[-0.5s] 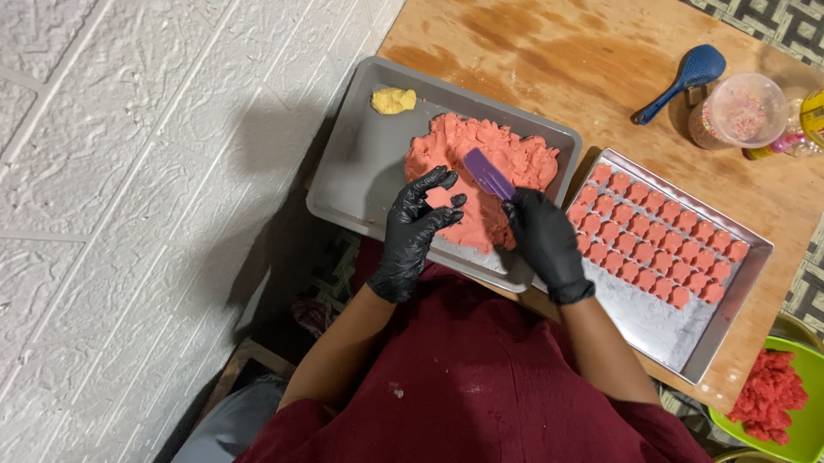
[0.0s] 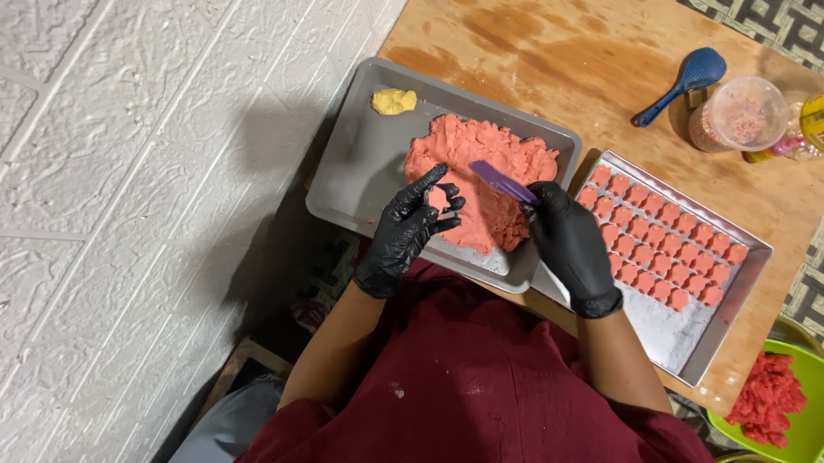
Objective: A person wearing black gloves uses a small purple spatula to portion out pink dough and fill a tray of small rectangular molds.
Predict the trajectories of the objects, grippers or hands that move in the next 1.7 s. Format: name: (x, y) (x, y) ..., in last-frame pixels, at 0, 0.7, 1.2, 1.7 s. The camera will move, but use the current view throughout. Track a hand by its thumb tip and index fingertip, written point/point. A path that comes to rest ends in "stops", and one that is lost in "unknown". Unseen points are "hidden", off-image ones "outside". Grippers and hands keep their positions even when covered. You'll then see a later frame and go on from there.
small purple spatula: (505, 184) (487, 206) (471, 215) (502, 185)
left hand: (439, 206)/(439, 170) (463, 216)/(456, 187) (460, 215)/(454, 184) (443, 212)/(445, 185)
right hand: (526, 214)/(527, 192) (512, 221)/(506, 199) (515, 225)/(497, 204) (530, 206)/(525, 160)

